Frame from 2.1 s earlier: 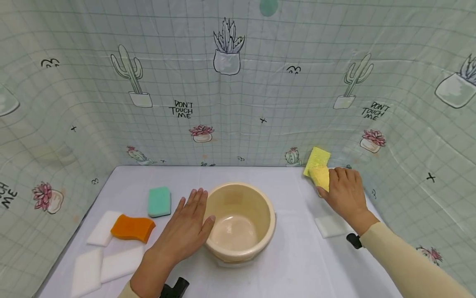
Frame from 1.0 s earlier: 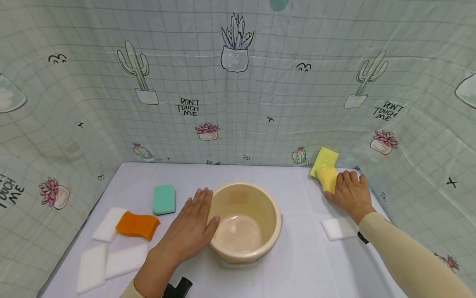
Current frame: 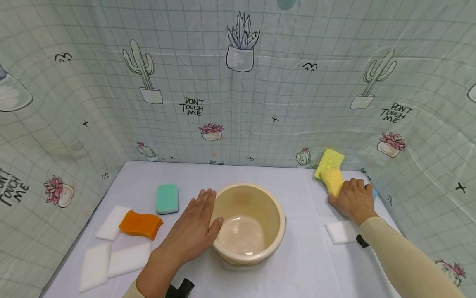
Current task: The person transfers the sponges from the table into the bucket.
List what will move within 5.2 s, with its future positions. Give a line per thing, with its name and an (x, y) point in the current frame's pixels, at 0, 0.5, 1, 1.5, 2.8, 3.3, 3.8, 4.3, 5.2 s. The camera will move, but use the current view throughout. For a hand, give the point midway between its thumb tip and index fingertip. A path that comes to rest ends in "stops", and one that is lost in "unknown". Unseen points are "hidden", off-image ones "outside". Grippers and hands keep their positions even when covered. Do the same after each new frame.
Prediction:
yellow wavy sponge: (334, 181) (337, 181) (324, 172) (301, 167) (243, 209) (243, 226) (243, 232) stops
right hand: (340, 192) (345, 191) (335, 180) (312, 173) (256, 210) (255, 212) (258, 206) (284, 187) (338, 165)

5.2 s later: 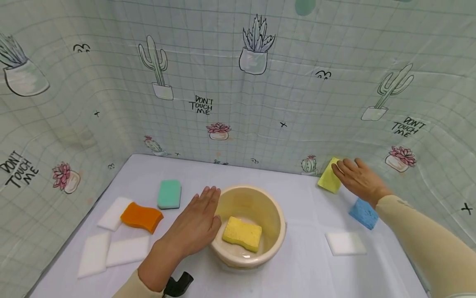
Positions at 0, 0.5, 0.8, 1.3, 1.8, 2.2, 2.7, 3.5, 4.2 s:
lime-yellow rectangular sponge: (332, 175) (330, 176) (331, 177) (326, 178) (324, 177) (320, 174) (306, 169) (263, 189) (243, 217)
right hand: (343, 174) (339, 172) (338, 171) (334, 167) (335, 175) (331, 175) (317, 174) (274, 195) (257, 220)

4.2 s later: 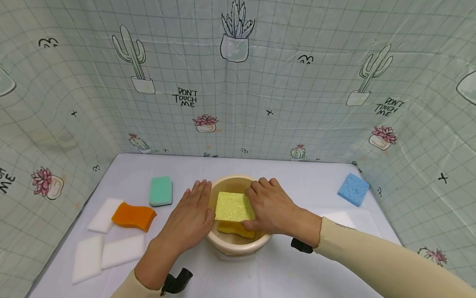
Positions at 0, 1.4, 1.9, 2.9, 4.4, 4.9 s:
lime-yellow rectangular sponge: (234, 208) (230, 227) stops
blue sponge: (353, 190) (353, 190) (353, 190) (353, 190) (346, 197) (334, 193)
right hand: (248, 209) (268, 183) (313, 173) (355, 176) (354, 187) (340, 183)

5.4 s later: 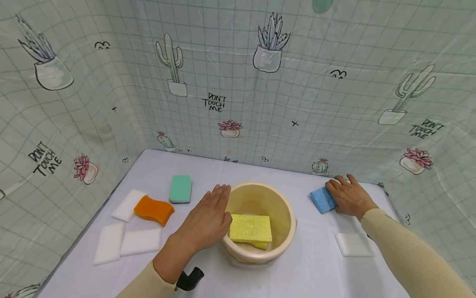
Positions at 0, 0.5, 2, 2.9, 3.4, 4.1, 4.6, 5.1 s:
blue sponge: (324, 199) (296, 179) (252, 213) (254, 225) stops
right hand: (331, 195) (306, 181) (263, 215) (276, 199) (310, 191) (352, 226) (361, 241) (357, 235)

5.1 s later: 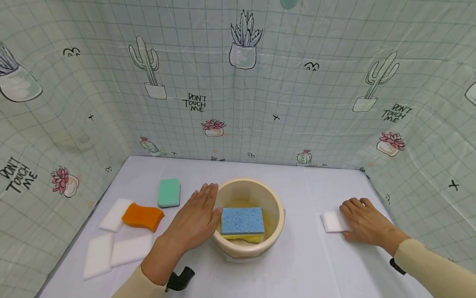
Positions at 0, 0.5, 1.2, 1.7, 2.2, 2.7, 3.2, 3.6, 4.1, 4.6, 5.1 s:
white sponge: (335, 221) (318, 205) (302, 186) (294, 177) (277, 174) (250, 194) (244, 201) (242, 217) (242, 233) (243, 240) (243, 240)
right hand: (343, 220) (327, 204) (313, 188) (306, 182) (288, 175) (260, 196) (254, 202) (254, 218) (252, 225) (254, 209) (269, 192)

